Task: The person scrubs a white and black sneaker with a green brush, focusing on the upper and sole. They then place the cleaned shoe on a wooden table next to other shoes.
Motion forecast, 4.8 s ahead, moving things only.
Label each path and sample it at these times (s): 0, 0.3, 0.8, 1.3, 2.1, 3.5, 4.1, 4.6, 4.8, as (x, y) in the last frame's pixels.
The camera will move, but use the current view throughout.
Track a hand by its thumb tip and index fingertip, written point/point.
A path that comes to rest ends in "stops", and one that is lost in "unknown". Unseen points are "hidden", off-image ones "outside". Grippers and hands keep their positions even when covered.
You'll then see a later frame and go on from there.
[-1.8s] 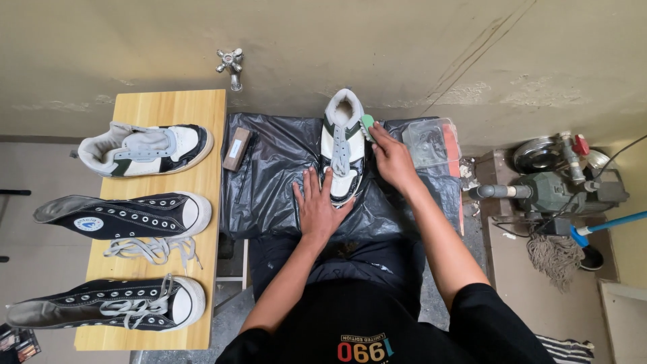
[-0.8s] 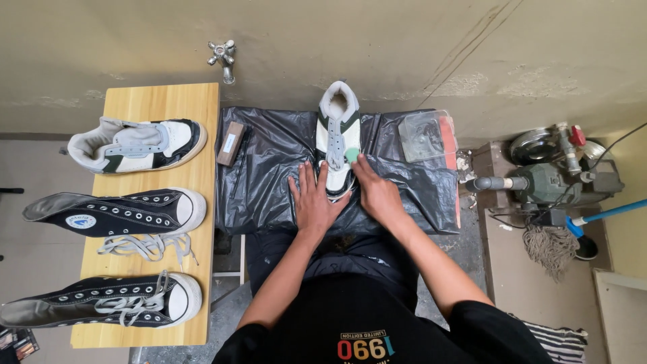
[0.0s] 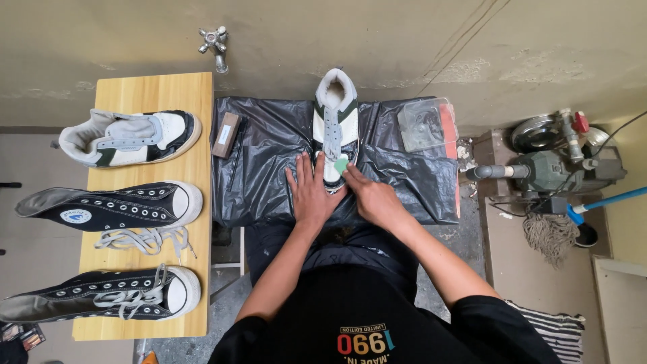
white and black sneaker: (336, 128) (336, 129) (335, 128) (337, 129) (336, 128) (337, 128) (336, 130) (342, 137) (341, 168)
green scrub brush: (342, 166) (356, 143) (341, 167) (353, 126) (323, 176) (363, 186) (414, 212) (427, 196) (427, 181)
left hand: (345, 186)/(321, 152) (348, 186)/(319, 151) (345, 187)/(311, 154) (350, 188)/(315, 152) (329, 146)/(312, 111) (336, 146)/(317, 112) (333, 82)/(330, 84) (336, 113)/(330, 103) (339, 181)/(343, 171)
right hand: (359, 193)/(343, 175) (371, 163)/(358, 143) (354, 194)/(342, 175) (365, 156)/(354, 134) (345, 191)/(329, 182) (381, 204)/(366, 189) (420, 230)/(419, 211) (432, 216)/(433, 196) (437, 202)/(434, 185)

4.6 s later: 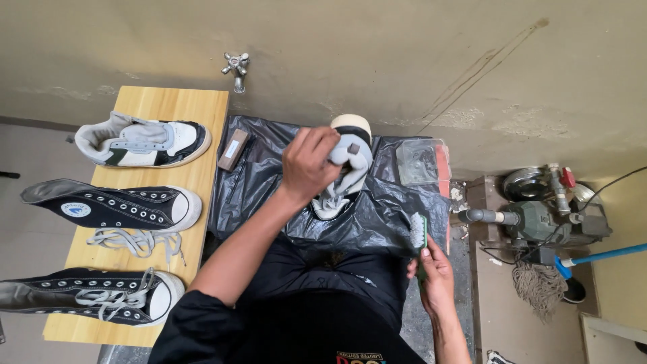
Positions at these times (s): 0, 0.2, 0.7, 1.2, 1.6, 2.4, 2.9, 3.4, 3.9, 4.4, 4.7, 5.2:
white and black sneaker: (345, 167) (342, 195) (325, 210) (331, 195) (318, 202) (316, 202) (310, 220) (305, 222) (321, 211) (313, 210) (331, 214) (327, 198)
green scrub brush: (420, 232) (421, 217) (315, 161) (363, 184) (352, 200) (343, 189) (330, 193) (344, 205) (336, 183) (357, 195) (348, 155) (357, 157)
left hand: (342, 145)/(337, 135) (338, 207)/(344, 198) (332, 213)/(338, 209) (327, 216)/(333, 205) (312, 226)/(320, 212) (306, 233)/(313, 213) (305, 242)/(310, 235) (297, 261)/(296, 237) (320, 229)/(329, 225) (296, 221)/(307, 219) (315, 233)/(322, 229) (331, 249)/(329, 192)
right hand: (423, 252)/(425, 232) (428, 238)/(427, 222) (346, 188)/(320, 173) (369, 204)/(361, 190) (360, 219)/(355, 200) (349, 213)/(345, 192) (343, 221)/(335, 194) (351, 225)/(345, 204) (352, 214)/(337, 196) (364, 211)/(361, 195) (351, 183)/(341, 143) (349, 180)/(353, 144)

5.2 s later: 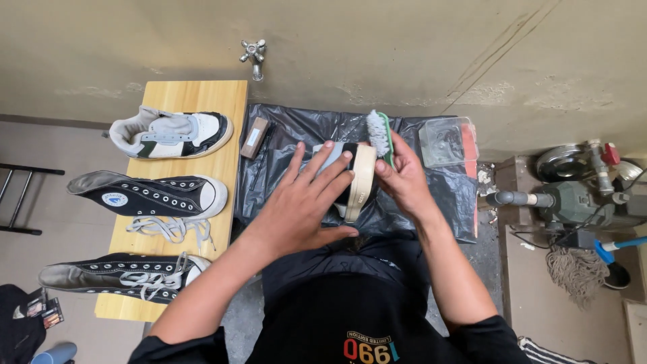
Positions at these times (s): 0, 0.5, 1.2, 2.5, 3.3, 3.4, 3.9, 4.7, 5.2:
white and black sneaker: (352, 180) (344, 184) (332, 169) (326, 176) (322, 180) (324, 181) (307, 187) (307, 192) (319, 185)
green scrub brush: (381, 138) (391, 166) (358, 180) (368, 168) (372, 175) (367, 170) (354, 189) (352, 188) (335, 180)
left hand: (358, 230)/(355, 173) (357, 222)/(346, 164) (344, 201)/(339, 152) (340, 196)/(318, 158) (337, 201)/(309, 165) (338, 201)/(311, 165) (318, 204)/(286, 173) (313, 207)/(279, 176) (343, 207)/(303, 165)
right hand: (373, 162)/(377, 125) (401, 183)/(392, 145) (363, 198)/(358, 177) (376, 184)/(370, 160) (376, 189)/(373, 167) (373, 188)/(368, 159) (359, 205)/(354, 184) (357, 206)/(350, 184) (361, 205)/(337, 189)

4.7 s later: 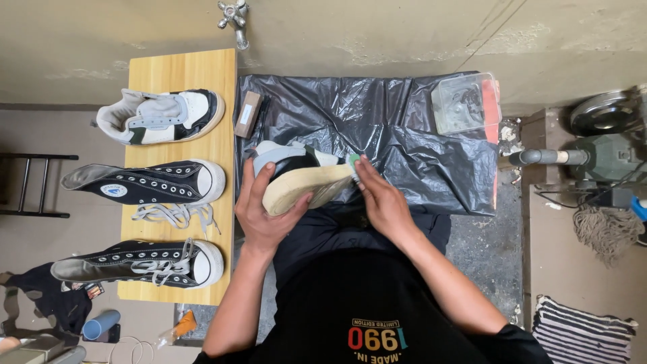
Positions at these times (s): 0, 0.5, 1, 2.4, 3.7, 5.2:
white and black sneaker: (302, 177) (313, 171) (311, 171) (299, 173) (336, 176) (349, 155)
green scrub brush: (355, 166) (328, 167) (365, 164) (345, 170) (388, 156) (402, 131)
left hand: (311, 192)/(270, 163) (342, 193)/(294, 150) (330, 195)/(284, 153) (310, 189)/(268, 162) (352, 212)/(317, 148) (337, 150)/(302, 117)
right hand: (361, 185)/(352, 162) (359, 194)/(331, 178) (374, 181)/(365, 161) (351, 191)/(343, 167) (397, 174)/(390, 159) (411, 158)/(409, 126)

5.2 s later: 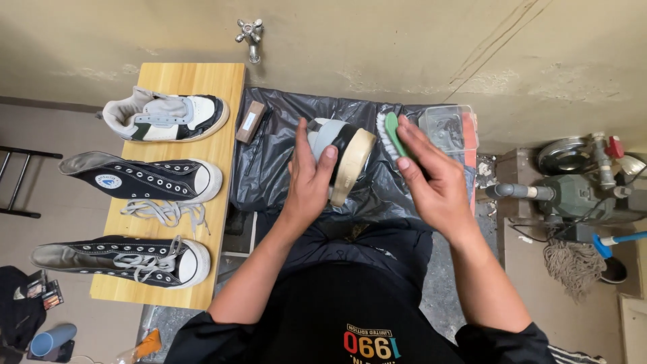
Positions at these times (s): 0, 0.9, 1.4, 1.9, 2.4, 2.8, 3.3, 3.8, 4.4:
white and black sneaker: (343, 157) (332, 144) (335, 139) (335, 135) (335, 134) (338, 140) (343, 133) stops
green scrub brush: (391, 135) (338, 190) (340, 148) (347, 139) (333, 190) (345, 115) (332, 196) (342, 155) (340, 142)
left hand: (333, 149)/(302, 120) (311, 116)/(323, 118) (322, 100)/(328, 108) (323, 89)/(326, 102) (327, 87)/(329, 102) (334, 93)/(338, 103) (333, 89)/(339, 97) (320, 98)/(326, 98) (324, 101)/(328, 101)
right hand: (398, 160)/(397, 131) (370, 200)/(346, 191) (373, 162)/(344, 155) (380, 153)/(355, 145) (363, 200)/(340, 193) (379, 138)/(349, 122) (362, 207)/(338, 195) (374, 172)/(346, 161) (371, 158)/(345, 147)

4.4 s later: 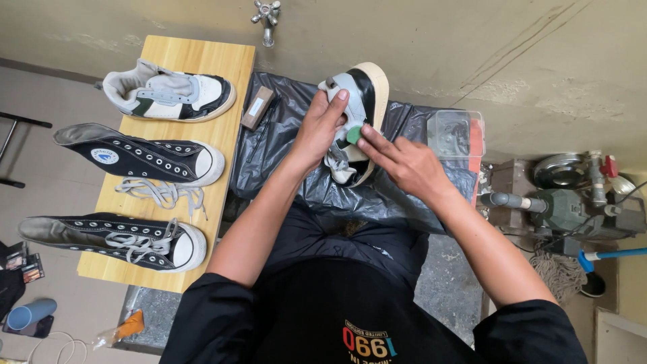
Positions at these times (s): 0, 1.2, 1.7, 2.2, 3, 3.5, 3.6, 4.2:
white and black sneaker: (356, 122) (345, 123) (356, 130) (336, 137) (346, 133) stops
green scrub brush: (355, 135) (368, 163) (387, 108) (370, 177) (381, 111) (353, 172) (354, 176) (357, 158)
left hand: (343, 92)/(346, 92) (329, 103)/(328, 95) (355, 128)/(350, 120) (331, 144)/(311, 128) (365, 103)/(366, 96) (355, 95)/(358, 85) (356, 95)/(357, 85) (367, 99)/(359, 88)
right hand: (385, 155)/(360, 141) (368, 188)/(366, 168) (389, 134)/(392, 104) (369, 195)/(373, 174) (383, 127)/(385, 106) (362, 197)/(353, 175) (367, 199)/(355, 178) (368, 181)/(356, 163)

